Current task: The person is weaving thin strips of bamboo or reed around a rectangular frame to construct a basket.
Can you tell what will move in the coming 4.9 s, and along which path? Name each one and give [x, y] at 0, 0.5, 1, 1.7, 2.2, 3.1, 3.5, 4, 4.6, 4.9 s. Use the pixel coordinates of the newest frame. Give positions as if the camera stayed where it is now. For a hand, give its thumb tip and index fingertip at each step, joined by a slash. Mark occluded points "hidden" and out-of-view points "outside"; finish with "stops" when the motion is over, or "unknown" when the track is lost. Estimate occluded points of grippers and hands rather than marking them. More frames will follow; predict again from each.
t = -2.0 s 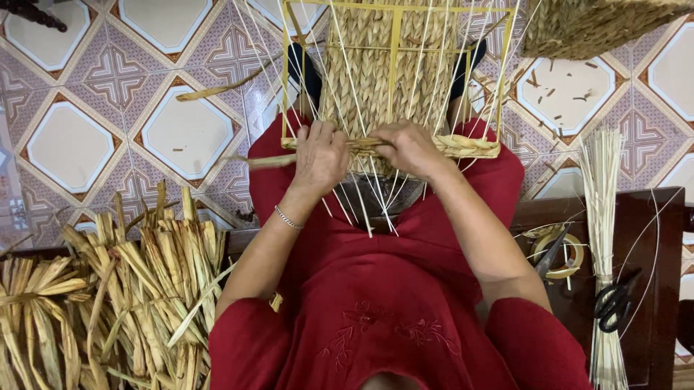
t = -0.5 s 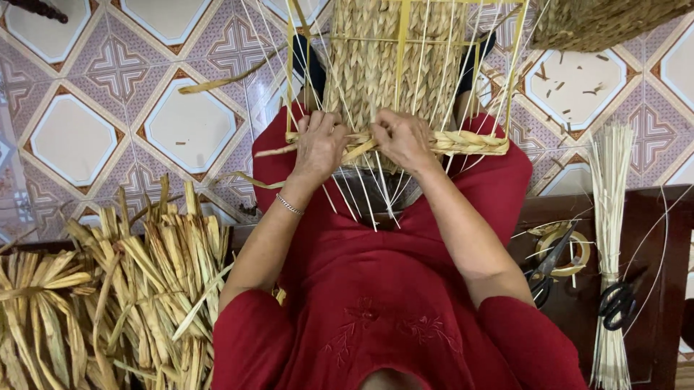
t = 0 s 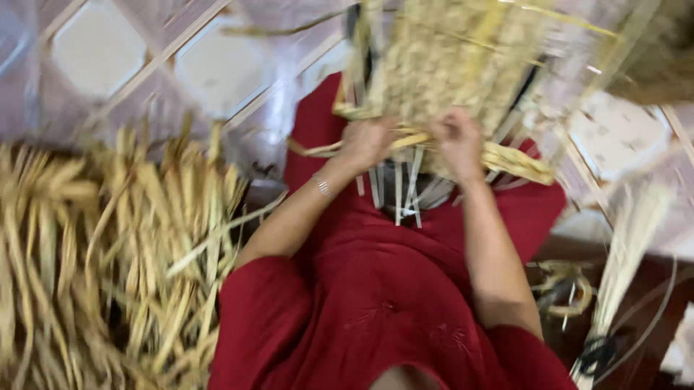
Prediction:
woven basket with rectangular frame: [450, 76] [437, 73] [427, 70] [433, 75] [408, 40] [471, 67] stops
long dried reed strip: hidden hidden [108, 232] [315, 177] [357, 180] [407, 202] [403, 207] [407, 213] [402, 228] [395, 221]
large dark-handled scissors: [551, 298] [551, 298] [551, 298] [551, 298] [549, 220] [561, 264] [507, 199] [497, 204] [503, 206] [510, 211]
left hand: [396, 133]/[392, 130] [322, 130]/[314, 133] [158, 193]/[146, 194] [364, 120]/[364, 112] [396, 94]/[388, 80] [461, 135]/[463, 143] [450, 144]/[449, 150] [457, 136]/[459, 143] [463, 157]/[456, 166] [463, 159]/[455, 166]
right hand: [434, 119]/[439, 117] [437, 118]/[443, 114] [430, 120]/[434, 115] [472, 135]/[471, 125] [518, 231]/[533, 229] [508, 259]/[551, 242] [447, 221]/[495, 183] [443, 220]/[482, 189] [449, 219]/[480, 190] [456, 224]/[488, 197]

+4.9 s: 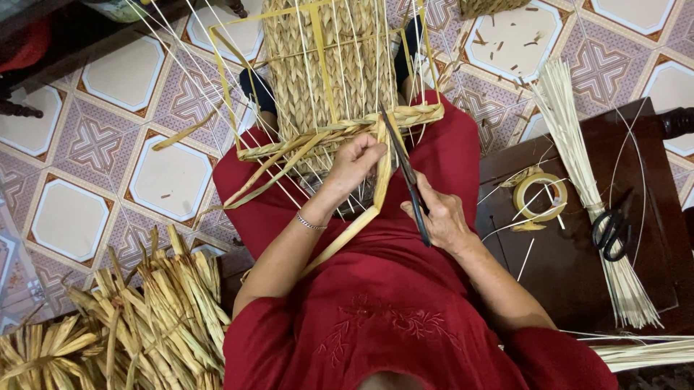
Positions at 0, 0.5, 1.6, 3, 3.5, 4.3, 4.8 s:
long dried reed strip: [356, 227] [339, 208] [378, 177] [281, 180] [316, 202] [296, 231] [302, 238]
large dark-handled scissors: [409, 175] [511, 187] [525, 211] stops
left hand: [383, 146]/[381, 156] [379, 145]/[388, 146] [376, 184]/[379, 158] [318, 168]/[317, 163] [338, 191]/[336, 192] [349, 197]/[340, 201] [363, 198]/[353, 172]
right hand: [403, 205]/[414, 168] [499, 200]/[519, 185] [411, 176]/[402, 147] [374, 182]/[370, 174] [373, 169]/[368, 166] [365, 173]/[363, 174] [362, 175]/[365, 175]

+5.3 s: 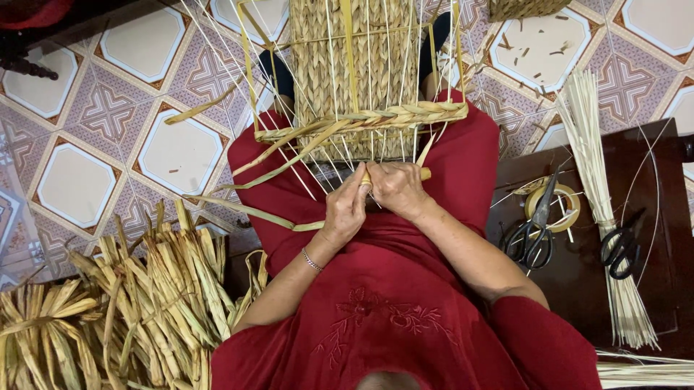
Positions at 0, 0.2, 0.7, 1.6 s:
right hand: [367, 168]/[371, 164] [364, 167]/[371, 167] [366, 167]/[369, 168] [391, 152]/[388, 155]

